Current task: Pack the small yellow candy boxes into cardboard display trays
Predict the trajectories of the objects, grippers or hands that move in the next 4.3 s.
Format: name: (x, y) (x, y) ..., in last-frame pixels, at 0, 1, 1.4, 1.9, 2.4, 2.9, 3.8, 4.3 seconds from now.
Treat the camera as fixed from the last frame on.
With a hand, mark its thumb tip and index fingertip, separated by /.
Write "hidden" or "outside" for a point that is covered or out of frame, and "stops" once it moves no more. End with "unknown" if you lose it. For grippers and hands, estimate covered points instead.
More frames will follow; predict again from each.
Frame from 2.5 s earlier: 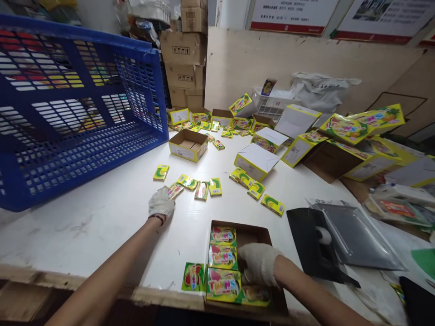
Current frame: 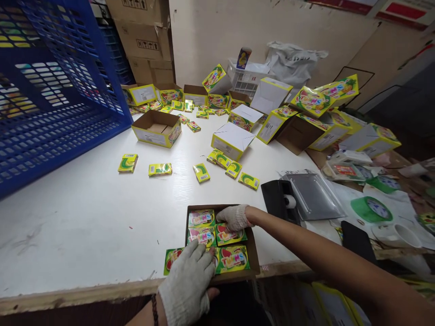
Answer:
small yellow candy box: (201, 172) (201, 172) (202, 173) (204, 195) (228, 206) (223, 220) stops
left hand: (219, 294)/(217, 261) (201, 213)/(204, 212) (204, 182)/(202, 168) (206, 208)/(190, 176) (217, 234)/(222, 234) (222, 250)/(213, 226) stops
right hand: (228, 232)/(220, 229) (228, 242)/(219, 235) (229, 241)/(221, 230) (224, 228)/(217, 220) (231, 208)/(226, 200) (228, 218)/(221, 214) (226, 218)/(223, 215) (228, 216)/(225, 215)

